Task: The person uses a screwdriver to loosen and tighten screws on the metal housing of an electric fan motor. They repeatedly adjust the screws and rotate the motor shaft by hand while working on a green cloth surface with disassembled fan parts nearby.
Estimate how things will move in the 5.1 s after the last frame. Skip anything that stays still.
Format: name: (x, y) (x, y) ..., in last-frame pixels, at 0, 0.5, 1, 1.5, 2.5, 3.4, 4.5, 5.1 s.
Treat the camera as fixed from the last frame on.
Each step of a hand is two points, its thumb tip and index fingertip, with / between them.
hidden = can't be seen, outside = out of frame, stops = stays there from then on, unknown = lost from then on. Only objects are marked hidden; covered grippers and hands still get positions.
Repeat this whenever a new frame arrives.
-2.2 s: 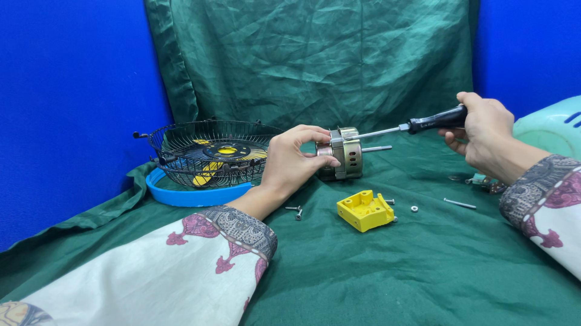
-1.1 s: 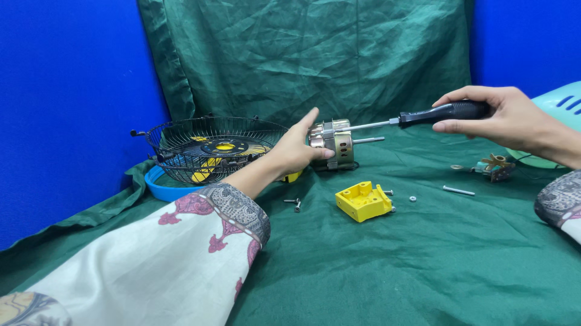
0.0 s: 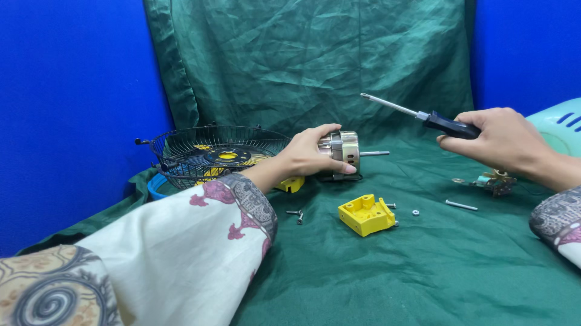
black-handled screwdriver: (433, 120) (451, 129) (453, 171) (458, 171) (455, 167) (460, 159) (447, 124) (383, 114)
metal fan motor: (340, 153) (345, 146) (348, 135) (350, 156) (350, 164) (352, 171) (350, 164) (348, 163)
long silver bolt: (461, 205) (461, 205) (461, 205) (477, 207) (460, 201) (457, 192) hidden (355, 147)
small silver nut: (416, 213) (416, 213) (416, 213) (416, 213) (416, 213) hidden (341, 152) hidden
left hand: (348, 173)/(338, 128) (360, 137)/(346, 122) (356, 102)/(356, 136) (352, 122)/(349, 151) (373, 142)/(340, 135) (404, 146)/(412, 134) (337, 155)/(340, 145) (338, 152)/(338, 144)
right hand: (443, 143)/(461, 145) (440, 155)/(434, 158) (439, 203)/(446, 200) (455, 208)/(452, 200) (450, 203)/(467, 194) (465, 196)/(461, 185) (448, 163)/(454, 147) (369, 142)/(386, 134)

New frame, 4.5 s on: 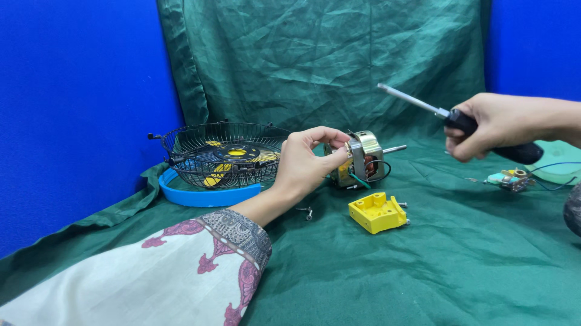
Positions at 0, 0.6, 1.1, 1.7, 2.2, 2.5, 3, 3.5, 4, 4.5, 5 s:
black-handled screwdriver: (458, 120) (391, 109) (389, 114) (390, 118) (394, 118) (399, 112) (403, 120) (405, 115) (405, 117) (406, 122) (406, 124)
right hand: (459, 160)/(464, 143) (377, 138)/(394, 129) (368, 141)/(381, 131) (374, 139)/(373, 138) (374, 142)/(385, 136) (377, 139)/(388, 137) (377, 139)/(389, 134) (376, 139)/(393, 135) (376, 139)/(389, 137) (375, 143)/(388, 142) (375, 144)/(389, 144)

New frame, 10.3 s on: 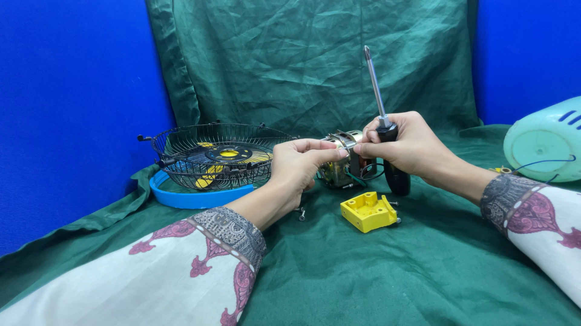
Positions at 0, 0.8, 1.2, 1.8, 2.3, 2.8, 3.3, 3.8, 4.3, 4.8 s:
black-handled screwdriver: (387, 129) (388, 130) (395, 130) (410, 135) (397, 174) stops
small silver nut: hidden hidden hidden hidden hidden hidden (382, 192) (382, 195) (362, 143) hidden
left hand: (342, 155)/(333, 153) (343, 151)/(336, 146) (353, 154)/(355, 121) (363, 176)/(365, 135) (367, 171)/(364, 131) (371, 170)/(358, 134) (373, 165)/(356, 134) (370, 167)/(353, 135) stops
right hand: (358, 150)/(374, 149) (361, 149)/(376, 149) (369, 147)/(383, 147) (382, 144)/(409, 120) (385, 143)/(392, 142) (378, 145)/(374, 144) (379, 142)/(370, 146) (387, 198)/(374, 195) (367, 143)/(367, 136) (371, 148)/(364, 142)

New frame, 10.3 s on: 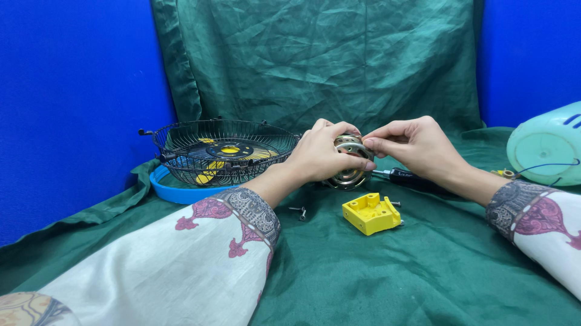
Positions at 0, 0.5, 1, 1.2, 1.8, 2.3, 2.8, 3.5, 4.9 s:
left hand: (369, 170)/(356, 136) (368, 170)/(355, 136) (367, 171)/(354, 135) (367, 170)/(353, 135) (368, 170)/(354, 135) (368, 170)/(355, 136) (367, 169)/(355, 136) (369, 171)/(358, 139) (354, 147)/(346, 134)
right hand: (371, 144)/(365, 140) (373, 145)/(362, 137) (365, 144)/(362, 138) (364, 143)/(361, 139) (369, 149)/(360, 141) (372, 146)/(364, 142) (370, 148)/(361, 141) (383, 147)/(370, 142) (365, 151)/(360, 141)

